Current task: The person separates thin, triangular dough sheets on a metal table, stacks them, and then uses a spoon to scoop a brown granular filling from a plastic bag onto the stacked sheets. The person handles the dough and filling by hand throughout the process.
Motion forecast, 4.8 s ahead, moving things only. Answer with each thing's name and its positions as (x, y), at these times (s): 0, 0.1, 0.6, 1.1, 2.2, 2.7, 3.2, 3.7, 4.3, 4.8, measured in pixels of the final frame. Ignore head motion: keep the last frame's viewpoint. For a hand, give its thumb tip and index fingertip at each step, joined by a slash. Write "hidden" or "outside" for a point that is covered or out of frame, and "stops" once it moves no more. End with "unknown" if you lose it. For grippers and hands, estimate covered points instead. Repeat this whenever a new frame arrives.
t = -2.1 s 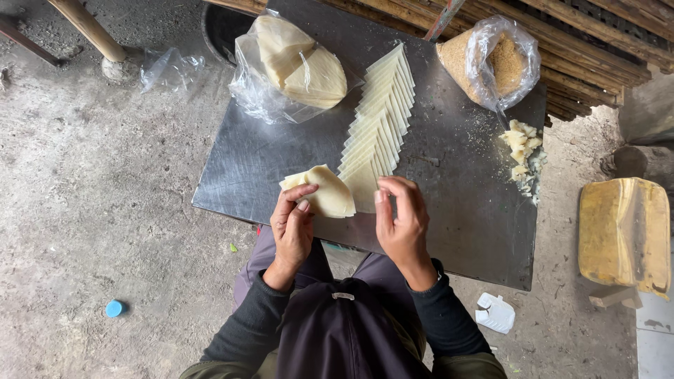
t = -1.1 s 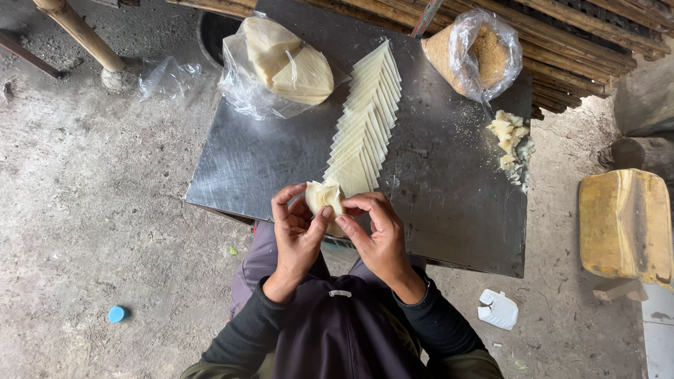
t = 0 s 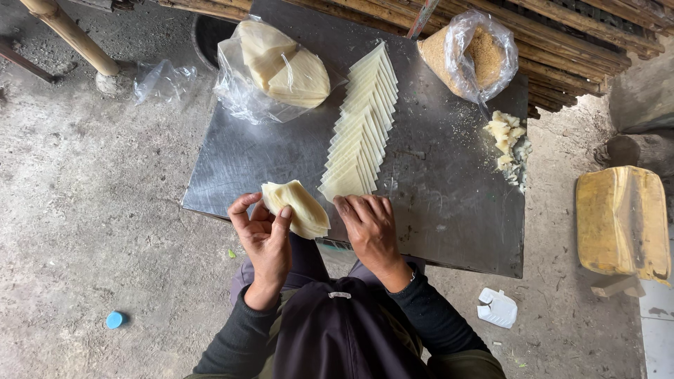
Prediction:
small stack of triangular dough sheets: (298, 208) (298, 208) (301, 210) (312, 209) (293, 208) (293, 208) (317, 205) (320, 207) (317, 213) (286, 208)
left hand: (286, 210)/(257, 195) (286, 210)/(257, 196) (290, 212)/(263, 197) (315, 220)/(289, 201) (285, 209)/(262, 194) (285, 209)/(263, 194) (307, 215)/(300, 199) (315, 217)/(306, 200) (311, 215)/(291, 203) (273, 208)/(251, 198)
right hand: (342, 210)/(337, 193) (341, 211)/(336, 194) (340, 213)/(335, 197) (324, 232)/(329, 208) (348, 212)/(343, 199) (338, 219)/(334, 203) (326, 231)/(331, 207) (319, 231)/(334, 204) (345, 213)/(342, 206) (349, 208)/(349, 198)

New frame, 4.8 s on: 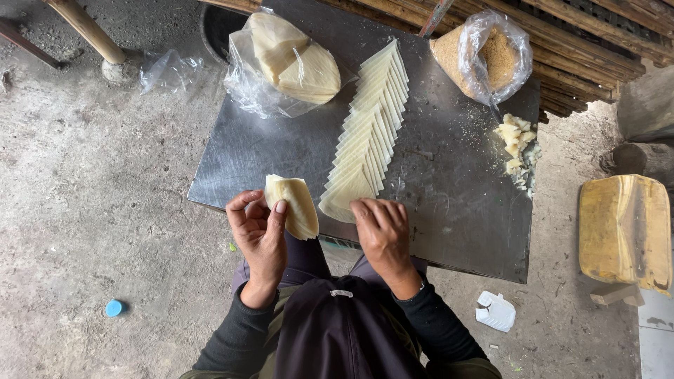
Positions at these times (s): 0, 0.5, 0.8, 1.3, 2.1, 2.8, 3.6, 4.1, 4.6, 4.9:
small stack of triangular dough sheets: (294, 205) (295, 204) (295, 206) (326, 210) (297, 210) (289, 207) (294, 212) (347, 228) (312, 158) (286, 146)
thin triangular dough sheet: hidden hidden hidden hidden (384, 183) (340, 208) (347, 217) stops
left hand: (281, 205)/(258, 194) (283, 204)/(262, 192) (283, 204)/(262, 192) (317, 216)/(305, 198) (287, 211)/(267, 200) (276, 208)/(255, 199) (282, 213)/(263, 203) (339, 232)/(325, 217) (287, 148)/(285, 141) (265, 131)/(266, 125)
right hand: (357, 208)/(356, 198) (344, 219)/(341, 208) (337, 223)/(339, 209) (337, 232)/(344, 207) (386, 199)/(389, 192) (343, 228)/(337, 216) (346, 235)/(349, 215) (355, 255)/(354, 218) (430, 242)/(434, 218) (514, 197)/(515, 177)

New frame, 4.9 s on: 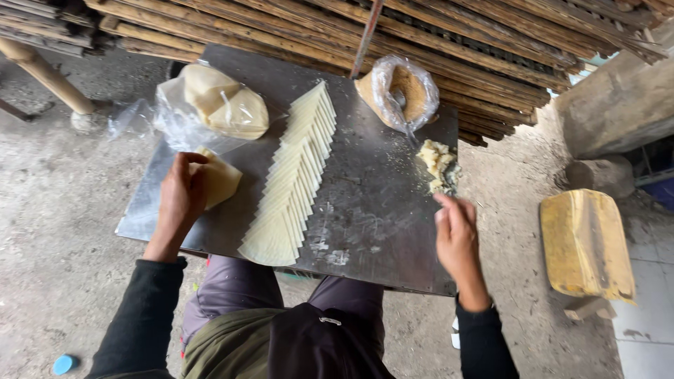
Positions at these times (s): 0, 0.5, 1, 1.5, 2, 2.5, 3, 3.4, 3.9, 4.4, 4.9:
left hand: (200, 166)/(202, 161) (215, 182)/(204, 175) (269, 207)/(264, 190) (267, 209)/(263, 192) (269, 208)/(263, 193) (267, 208)/(265, 192) (269, 208)/(266, 192) (268, 206)/(268, 192) (269, 205)/(268, 186) (284, 214)/(281, 180) (278, 209)/(283, 181)
right hand: (439, 215)/(437, 197) (475, 190)/(465, 167) (470, 196)/(455, 179) (466, 190)/(462, 178) (462, 202)/(452, 176) (479, 199)/(459, 192) (470, 200)/(452, 183) (481, 194)/(471, 188) (308, 246)/(302, 220) (298, 250)/(298, 222) (328, 231)/(307, 198)

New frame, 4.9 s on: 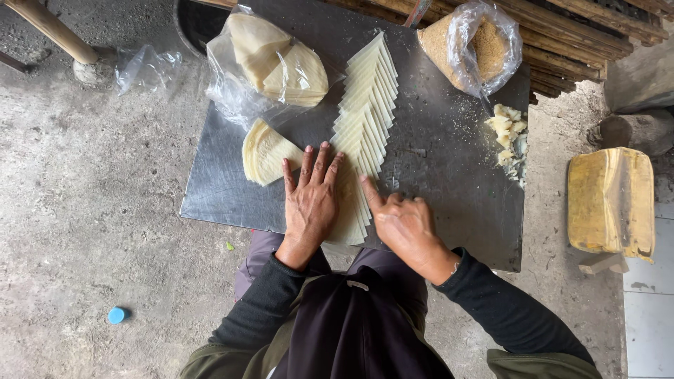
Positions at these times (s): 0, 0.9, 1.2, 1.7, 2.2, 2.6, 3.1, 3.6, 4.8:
left hand: (332, 182)/(337, 152) (327, 182)/(336, 153) (327, 183)/(335, 157) (325, 185)/(336, 153) (329, 185)/(337, 153) (327, 185)/(337, 154) (328, 185)/(337, 153) (326, 185)/(337, 152) (342, 137)/(347, 109)
right hand: (387, 207)/(367, 172) (380, 178)/(352, 152) (384, 160)/(353, 137) (388, 155)/(364, 128) (357, 182)/(359, 142) (363, 170)/(370, 131) (366, 165)/(369, 126) (370, 160)/(358, 135) (387, 143)/(388, 111)

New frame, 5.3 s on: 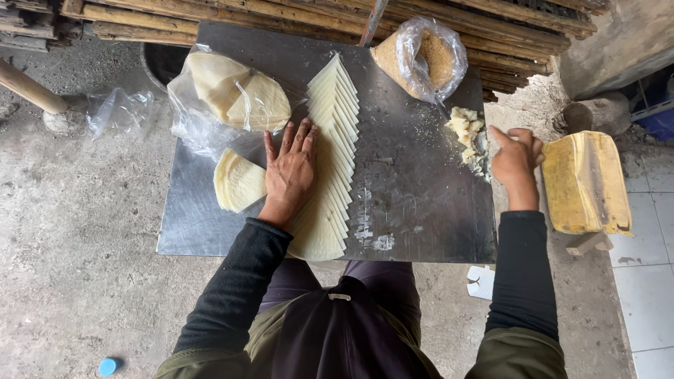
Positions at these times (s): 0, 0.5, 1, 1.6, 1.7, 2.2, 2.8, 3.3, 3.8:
left hand: (310, 150)/(312, 125) (311, 151)/(313, 127) (309, 153)/(310, 127) (311, 156)/(313, 126) (311, 157)/(313, 127) (319, 162)/(314, 127) (311, 156)/(314, 126) (309, 156)/(314, 125) (310, 148)/(312, 125)
right hand: (503, 157)/(489, 132) (500, 160)/(478, 149) (401, 152)/(386, 137) (361, 146)/(332, 130) (358, 139)/(334, 124) (363, 178)/(331, 185) (361, 154)/(328, 147) (364, 126)/(327, 118) (362, 116)/(327, 112)

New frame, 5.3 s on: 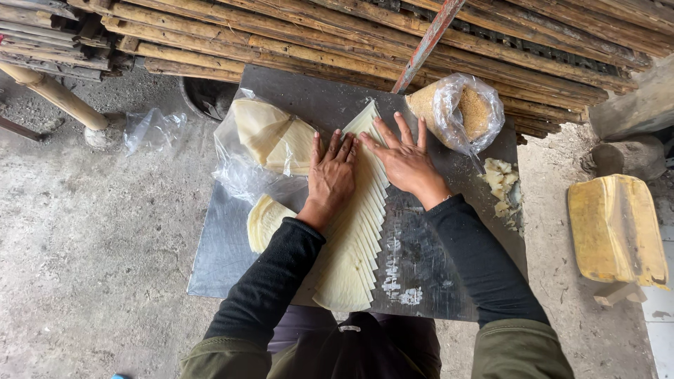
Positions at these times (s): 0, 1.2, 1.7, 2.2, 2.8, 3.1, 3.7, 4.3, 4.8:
right hand: (391, 156)/(362, 136) (398, 133)/(369, 121) (493, 221)/(473, 195) (530, 202)/(518, 188) (544, 214)/(519, 205) (441, 186)/(431, 164) (372, 163)/(373, 134) (368, 167)/(362, 142) (372, 131)/(366, 114)

